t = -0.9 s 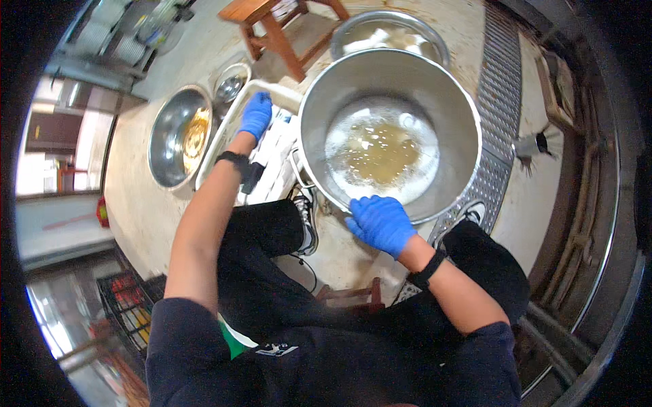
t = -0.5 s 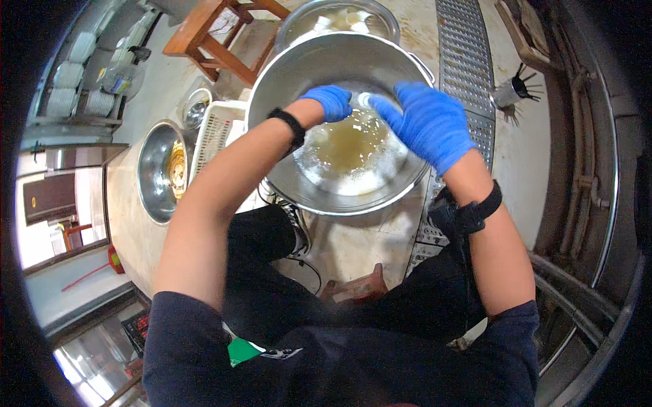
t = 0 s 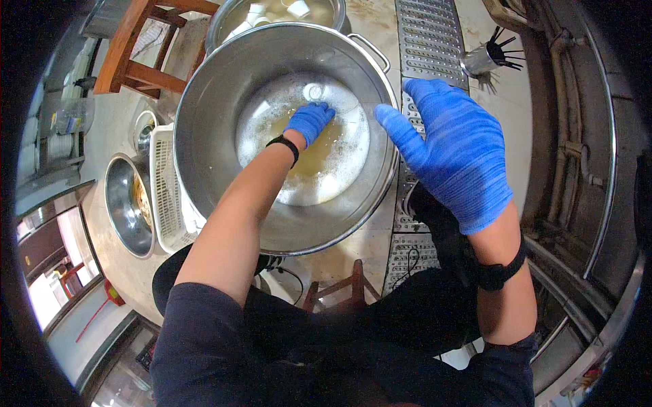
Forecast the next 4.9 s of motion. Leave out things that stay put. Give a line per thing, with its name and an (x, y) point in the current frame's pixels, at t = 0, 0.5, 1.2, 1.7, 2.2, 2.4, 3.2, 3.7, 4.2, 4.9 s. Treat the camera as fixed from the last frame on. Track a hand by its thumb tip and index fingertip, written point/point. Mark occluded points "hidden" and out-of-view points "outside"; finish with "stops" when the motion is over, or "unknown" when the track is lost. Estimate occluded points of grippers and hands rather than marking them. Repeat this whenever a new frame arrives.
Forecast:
small white ceramic cup: hidden (328, 127) (288, 119) (271, 140) (265, 141) (265, 133) (278, 126) (241, 175) (251, 172) (253, 184)
left hand: (320, 117)/(328, 112) (320, 134)/(332, 114) (305, 150)/(284, 96) (254, 137)/(271, 124) (263, 153)/(257, 110) (225, 122)/(262, 117) (253, 135)/(274, 110) (235, 164)/(237, 115) (223, 150)/(237, 133) (217, 151)/(230, 136)
right hand: (386, 117)/(414, 90) (386, 130)/(413, 103) (337, 134)/(341, 103) (280, 129)/(268, 115) (282, 108)/(261, 123) (247, 149)/(263, 117) (271, 152)/(275, 88) (253, 194)/(217, 147) (237, 181)/(242, 140) (245, 173)/(237, 138)

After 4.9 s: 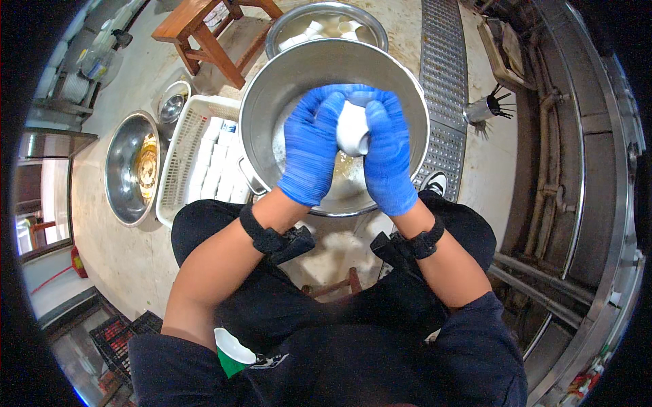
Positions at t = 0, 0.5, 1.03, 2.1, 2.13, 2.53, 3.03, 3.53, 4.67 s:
small white ceramic cup: (352, 128) (338, 125) (344, 130) (355, 107) (351, 107) (323, 119) (328, 141) (331, 156) (355, 100)
left hand: (335, 97)/(345, 93) (324, 98)/(335, 94) (333, 101)/(346, 98) (365, 112)/(352, 83) (364, 113)/(351, 85) (338, 122)/(318, 108) (347, 155)/(345, 137) (323, 147)/(319, 150) (364, 127)/(365, 67)
right hand: (360, 113)/(353, 94) (342, 127)/(339, 104) (348, 119)/(345, 107) (378, 104)/(365, 109) (376, 105)/(363, 108) (374, 117)/(375, 114) (409, 123)/(410, 115) (403, 124)/(404, 117) (353, 96)/(359, 78)

